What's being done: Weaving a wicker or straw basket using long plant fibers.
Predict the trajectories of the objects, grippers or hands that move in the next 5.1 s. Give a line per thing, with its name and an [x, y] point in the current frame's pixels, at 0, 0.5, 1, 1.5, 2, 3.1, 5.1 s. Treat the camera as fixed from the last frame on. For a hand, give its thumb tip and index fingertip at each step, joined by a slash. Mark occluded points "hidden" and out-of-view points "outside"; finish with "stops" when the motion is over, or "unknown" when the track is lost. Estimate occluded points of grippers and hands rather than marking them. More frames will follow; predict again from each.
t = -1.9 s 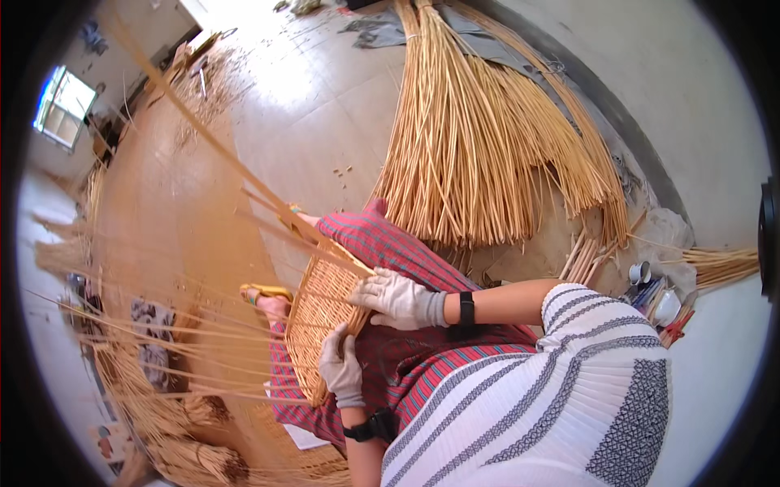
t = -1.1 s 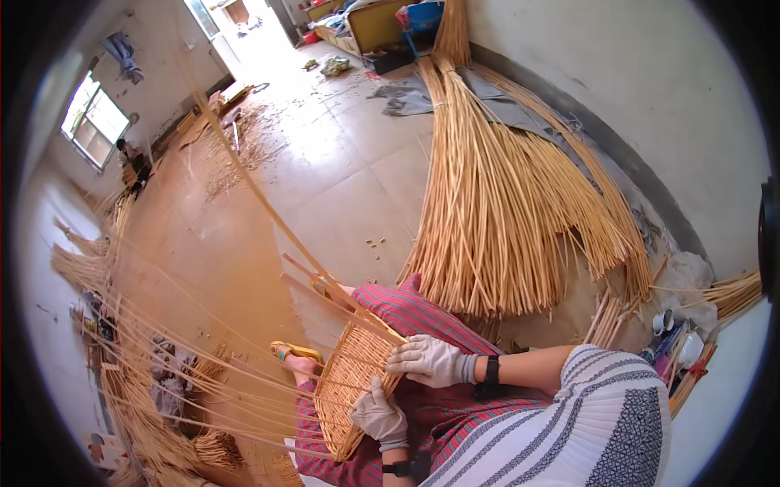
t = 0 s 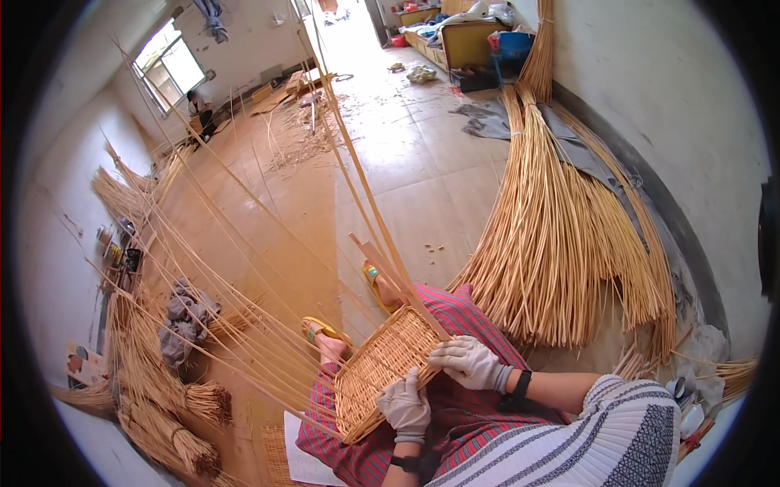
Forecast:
long wicker strand: hidden hidden hidden hidden hidden [436, 146] [484, 302]
left hand: [422, 388]/[414, 371] [423, 388]/[415, 370] [422, 388]/[415, 371] [413, 398]/[403, 379] [415, 392]/[405, 377] [420, 389]/[395, 371] [430, 355]/[421, 361]
right hand: [447, 369]/[433, 361] [447, 367]/[433, 361] [447, 368]/[433, 362] [462, 338]/[452, 330] [524, 299]/[526, 298] [479, 346]/[460, 364] [487, 281]/[485, 278]

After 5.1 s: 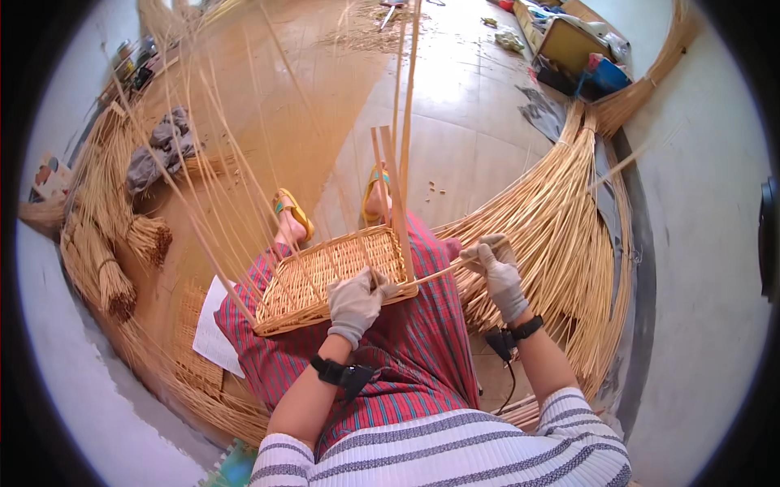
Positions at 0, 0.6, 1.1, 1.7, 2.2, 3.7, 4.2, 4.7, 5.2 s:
rectangular wicker basket with upright stakes: [331, 280] [333, 283] [327, 290] [327, 284] [333, 283] [336, 289] [347, 278] [374, 268] [348, 277]
long wicker strand: [469, 261] [391, 123] [470, 201] [485, 188] [492, 187] [259, 362] [220, 268] [409, 114] [424, 177]
left hand: [391, 283]/[378, 284] [379, 275]/[370, 284] [399, 294]/[400, 261] [406, 290]/[399, 277] [414, 290]/[406, 245] [370, 283]/[362, 266] [334, 259]/[335, 266] [382, 159]/[421, 168] [380, 290]/[389, 287]
right hand: [483, 244]/[482, 240] [394, 165]/[396, 133] [446, 230]/[451, 227] [399, 204]/[388, 227] [474, 207]/[469, 202] [405, 224]/[420, 211] [388, 282]/[406, 261] [393, 254]/[401, 247] [416, 254]/[416, 249]

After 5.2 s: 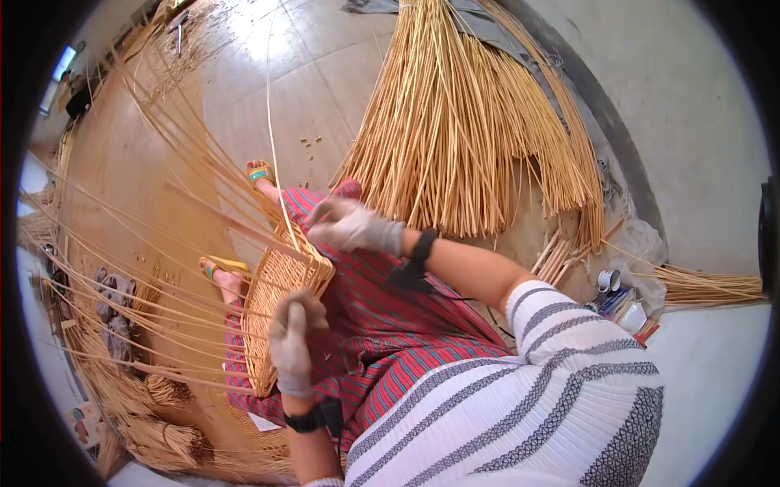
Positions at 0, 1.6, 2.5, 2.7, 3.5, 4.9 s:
long wicker strand: [273, 158] [257, 142] stops
long wicker strand: hidden [218, 461] [379, 219] [391, 211] [363, 129] [367, 135]
left hand: [297, 306]/[306, 293] [358, 382]/[355, 372] [297, 341]/[279, 336] [299, 341]/[278, 336] [288, 309]/[267, 298] [276, 300]/[274, 303]
right hand: [312, 236]/[314, 229] [276, 445]/[264, 438] [355, 241]/[350, 234] [336, 268]/[331, 261] [329, 230]/[327, 226] [402, 202]/[402, 180]

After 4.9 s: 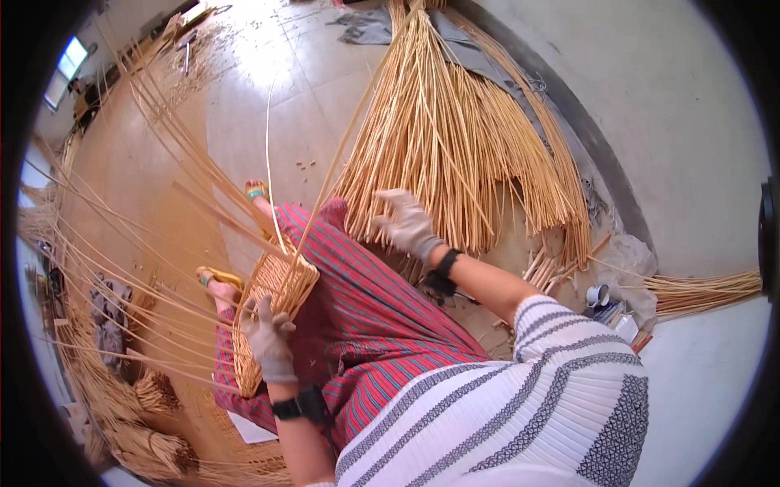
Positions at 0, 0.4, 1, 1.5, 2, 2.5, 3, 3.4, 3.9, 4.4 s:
long wicker strand: [341, 152] [341, 152] [341, 152] [341, 152] [359, 146] [354, 172] [361, 149] [344, 158] [369, 115] [158, 188]
long wicker strand: hidden [363, 171] [229, 270] [281, 236] [241, 201] [312, 237] [295, 176] [270, 243] [369, 132] [333, 151]
left hand: [260, 301]/[259, 305] [327, 314]/[334, 308] [282, 365]/[299, 370] [277, 361]/[242, 353] [272, 318]/[277, 320] [272, 315]/[275, 320] [270, 312]/[275, 318] [264, 304]/[268, 315] [240, 308]/[227, 301] [283, 266]/[292, 268]
right hand: [381, 216]/[382, 196] [374, 247]/[369, 241] [272, 273]/[256, 257] [308, 242]/[308, 235] [269, 255]/[266, 247] [304, 247]/[290, 242] [309, 236]/[311, 251] [275, 310]/[277, 317] [327, 206]/[327, 210] [237, 219]/[210, 202]

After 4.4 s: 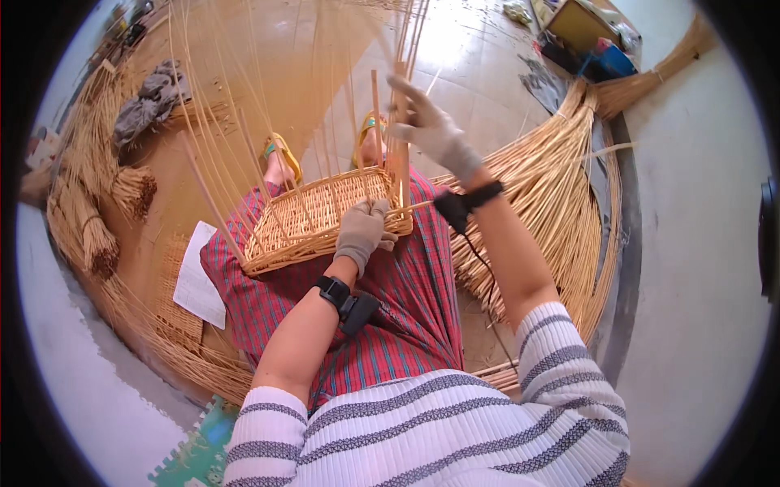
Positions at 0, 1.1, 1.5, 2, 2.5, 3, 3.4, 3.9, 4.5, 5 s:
rectangular wicker basket with upright stakes: [327, 219] [333, 221] [327, 223] [319, 222] [347, 222] [347, 226] [340, 222] [335, 218] stops
long wicker strand: [437, 103] [437, 103] [437, 103] [440, 116] [443, 130] [464, 130] [467, 121] [471, 105] [453, 96] [446, 62]
long wicker strand: [384, 49] [487, 137] [487, 137] [487, 137] [517, 159] [522, 174] [535, 153] [551, 121] [538, 99] [523, 80]
long wicker strand: [536, 173] [523, 183] [523, 183] [523, 183] [565, 192] [543, 210] [556, 199] [571, 187] [562, 182] [546, 193]
left hand: [383, 200]/[385, 208] [328, 242]/[310, 215] [329, 247]/[327, 231] [330, 251]/[324, 230] [326, 248]/[317, 226] [313, 241]/[304, 218] [306, 240]/[296, 217] [324, 252]/[315, 229] [335, 254]/[328, 225] [336, 253]/[330, 227]
right hand: [400, 135]/[393, 102] [355, 217]/[352, 198] [335, 200]/[342, 195] [375, 116]/[369, 107] [449, 230]/[432, 223] [429, 367]/[427, 362] [400, 324]/[400, 325] [436, 314]/[435, 309] [416, 236]/[409, 231] [360, 273]/[360, 266]

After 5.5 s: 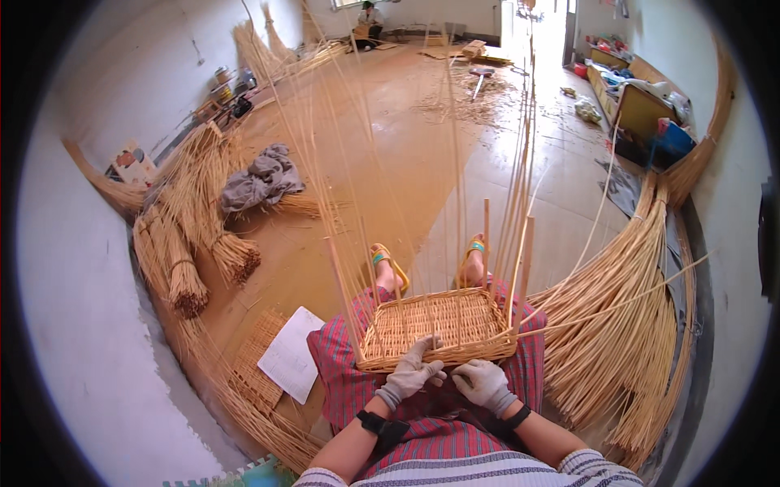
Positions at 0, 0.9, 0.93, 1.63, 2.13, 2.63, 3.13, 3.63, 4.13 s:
long wicker strand: [536, 195] hidden hidden hidden hidden [540, 214] [535, 213] [531, 215] hidden
long wicker strand: [602, 201] [602, 201] [602, 201] [602, 201] [602, 201] [597, 225] stops
long wicker strand: [622, 302] [622, 302] [622, 302] [622, 302] [622, 302] [622, 298] [630, 292] [631, 301] [630, 316]
left hand: [440, 364]/[436, 340] [444, 361]/[439, 337] [444, 361]/[439, 337] [445, 361]/[439, 337] [444, 359]/[440, 339] [353, 332]/[357, 327] [329, 331]/[351, 340] [319, 340]/[347, 347] [308, 336]/[342, 343]
right hand: [455, 379]/[456, 375] [458, 378]/[460, 373] [458, 378]/[460, 373] [460, 376]/[461, 373] [459, 377]/[462, 374] [461, 372]/[462, 361] [513, 302]/[517, 309] [513, 315]/[517, 319] [513, 318]/[516, 324]

